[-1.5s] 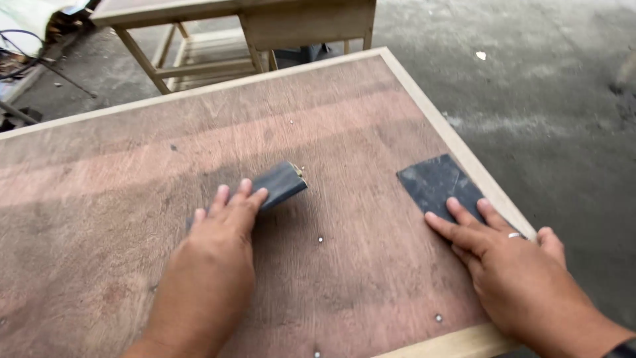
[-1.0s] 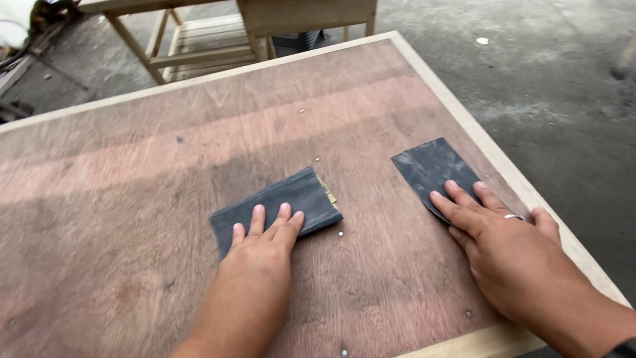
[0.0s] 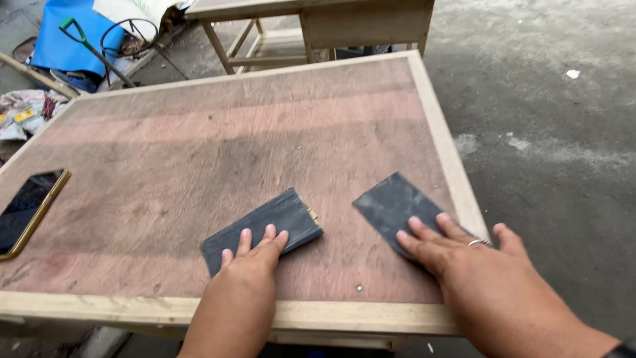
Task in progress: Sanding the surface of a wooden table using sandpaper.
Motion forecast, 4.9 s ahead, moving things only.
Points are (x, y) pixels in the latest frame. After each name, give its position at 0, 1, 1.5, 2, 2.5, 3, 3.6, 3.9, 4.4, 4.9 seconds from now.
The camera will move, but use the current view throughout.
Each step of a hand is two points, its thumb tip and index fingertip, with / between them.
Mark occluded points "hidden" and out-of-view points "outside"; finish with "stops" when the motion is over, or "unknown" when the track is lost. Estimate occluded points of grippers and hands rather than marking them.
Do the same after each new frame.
folded dark sandpaper with yellow backing: (261, 231) (262, 240) (265, 238) (298, 196) (293, 234) (196, 248) (198, 247) (195, 251) (248, 222) (341, 306)
scuffed dark sandpaper sheet: (402, 215) (414, 235) (427, 215) (428, 215) (426, 212) (366, 259) (402, 230) (357, 273) (433, 216) (427, 217)
left hand: (258, 273)/(279, 232) (262, 271)/(280, 239) (269, 268)/(282, 239) (289, 215)/(299, 194) (275, 272)/(302, 232) (198, 278)/(218, 244) (200, 273)/(219, 247) (194, 279)/(217, 243) (233, 248)/(245, 228) (350, 354)/(357, 316)
right hand: (455, 273)/(408, 233) (480, 282)/(413, 263) (492, 277)/(430, 231) (481, 277)/(433, 235) (482, 275)/(432, 232) (425, 298)/(370, 285) (467, 277)/(409, 248) (421, 312)/(346, 296) (484, 281)/(432, 231) (480, 276)/(427, 230)

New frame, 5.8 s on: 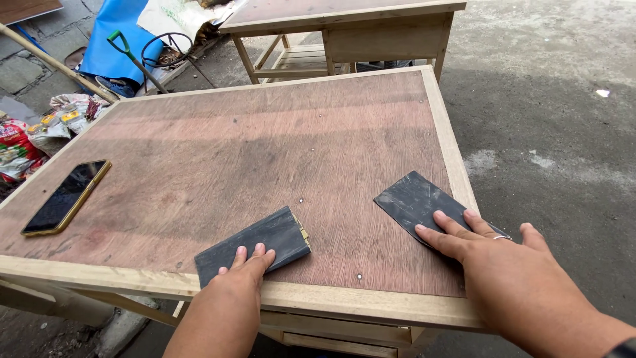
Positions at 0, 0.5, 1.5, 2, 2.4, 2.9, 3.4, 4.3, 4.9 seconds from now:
folded dark sandpaper with yellow backing: (252, 249) (287, 245) (249, 239) (292, 255) (280, 251) (281, 253) (211, 184) (219, 147) (282, 114)
scuffed dark sandpaper sheet: (422, 210) (424, 208) (424, 209) (425, 212) (422, 208) (410, 195) (321, 187) (345, 169) (403, 134)
left hand: (249, 278)/(267, 248) (296, 268)/(304, 247) (272, 257)/(274, 232) (315, 279)/(318, 258) (303, 283)/(305, 253) (285, 285)/(306, 253) (206, 211)/(232, 179) (205, 171)/(236, 146) (270, 131)/(289, 116)
right hand: (473, 272)/(425, 226) (465, 274)/(424, 221) (479, 267)/(428, 226) (476, 272)/(428, 224) (475, 264)/(430, 224) (422, 232)/(413, 211) (343, 236)/(315, 198) (364, 210)/(338, 186) (398, 171)/(396, 149)

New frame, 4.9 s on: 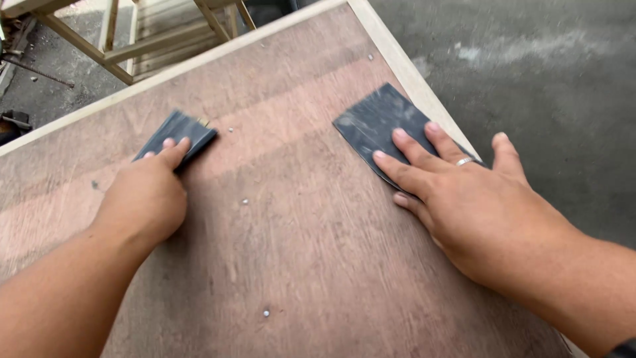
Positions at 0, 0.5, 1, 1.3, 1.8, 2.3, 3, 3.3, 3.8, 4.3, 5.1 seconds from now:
folded dark sandpaper with yellow backing: (171, 145) (229, 134) (227, 356) outside outside (47, 352) (271, 148) (280, 254) outside outside (273, 122)
scuffed dark sandpaper sheet: (392, 133) (381, 110) (399, 211) (305, 295) outside (289, 289) (460, 170) (464, 199) outside outside (475, 193)
left hand: (165, 183)/(184, 140) (222, 182)/(248, 126) outside outside outside outside/(92, 320) (271, 192)/(299, 138) (270, 315)/(316, 253) outside outside/(37, 348) (265, 169)/(299, 120)
right hand: (405, 200)/(386, 159) (405, 166)/(380, 130) (420, 286)/(392, 225) outside/(306, 306) outside outside/(295, 318) (511, 251)/(454, 193) (510, 288)/(454, 226) outside outside (524, 294)/(466, 218)

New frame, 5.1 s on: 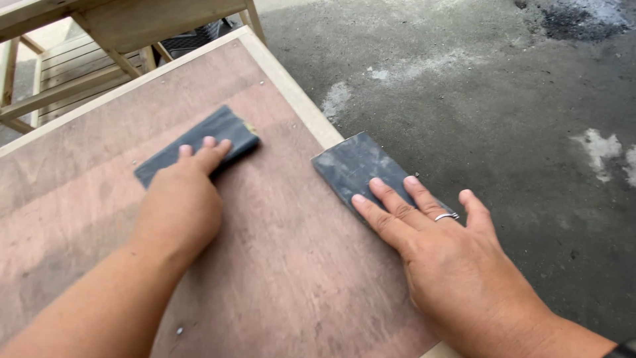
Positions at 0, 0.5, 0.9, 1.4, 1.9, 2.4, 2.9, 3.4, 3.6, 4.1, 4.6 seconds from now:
folded dark sandpaper with yellow backing: (198, 148) (156, 345) outside outside (37, 292) (147, 220) outside outside outside outside (174, 151)
scuffed dark sandpaper sheet: (368, 178) (294, 272) outside outside (242, 261) (323, 205) (265, 295) outside outside (286, 184) (346, 176)
left hand: (196, 191)/(223, 144) outside/(193, 338) outside outside (41, 338)/(78, 270) (147, 273)/(178, 206) outside outside outside outside (179, 175)/(203, 144)
right hand: (418, 249)/(365, 198) (354, 356)/(294, 304) outside outside (297, 317)/(232, 305) (380, 275)/(318, 239) outside/(260, 324) outside outside (329, 232)/(299, 214) (388, 239)/(351, 205)

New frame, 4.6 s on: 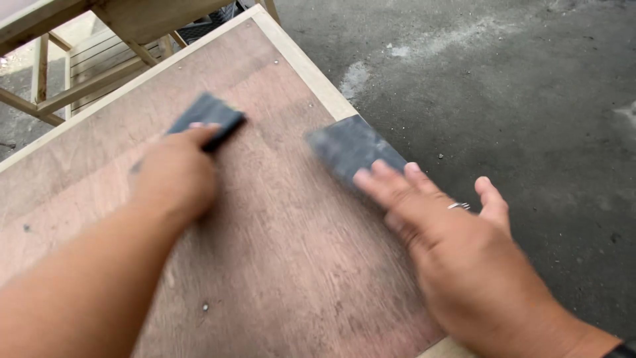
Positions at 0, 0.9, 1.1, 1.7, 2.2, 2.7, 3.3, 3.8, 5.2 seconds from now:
folded dark sandpaper with yellow backing: (191, 135) outside outside (398, 322) (419, 143) (241, 319) (226, 293) (320, 201) (216, 216)
scuffed dark sandpaper sheet: (360, 156) outside outside (608, 252) outside (342, 246) (309, 201) (402, 69) (191, 127)
left hand: (196, 159)/(218, 128) outside outside outside/(425, 322) (408, 221)/(402, 154) outside/(270, 291) (266, 335)/(248, 273) (356, 249)/(309, 219) (264, 219)/(223, 196)
right hand: (403, 222)/(365, 187) outside outside outside/(632, 240) outside (410, 310)/(362, 287) (387, 236)/(323, 233) (443, 58)/(405, 60) (253, 116)/(216, 137)

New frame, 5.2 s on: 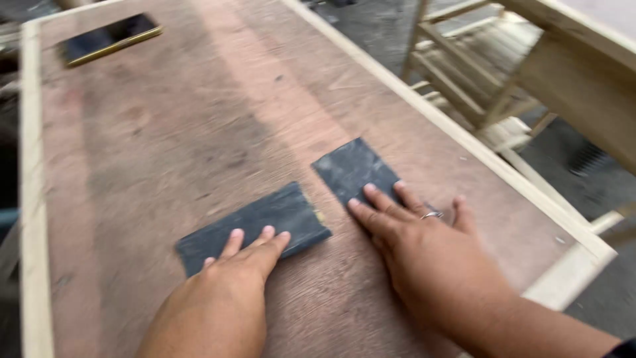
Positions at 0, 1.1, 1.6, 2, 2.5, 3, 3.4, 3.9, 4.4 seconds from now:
folded dark sandpaper with yellow backing: (253, 231) (376, 300) (185, 354) (157, 339) outside outside (131, 321) (266, 292) (316, 266)
scuffed dark sandpaper sheet: (361, 179) (461, 141) (373, 236) (315, 204) (309, 200) (183, 312) outside (427, 118) (417, 156)
left hand: (248, 285)/(281, 231) (415, 342)/(390, 281) outside/(219, 337) outside/(191, 317) outside outside outside/(117, 329) (291, 329)/(282, 271) (365, 311)/(327, 257)
right hand: (391, 247)/(356, 207) (499, 167)/(469, 143) (416, 290)/(379, 272) (349, 266)/(313, 228) (330, 252)/(310, 212) outside/(197, 352) outside (478, 146)/(437, 127) (465, 200)/(428, 189)

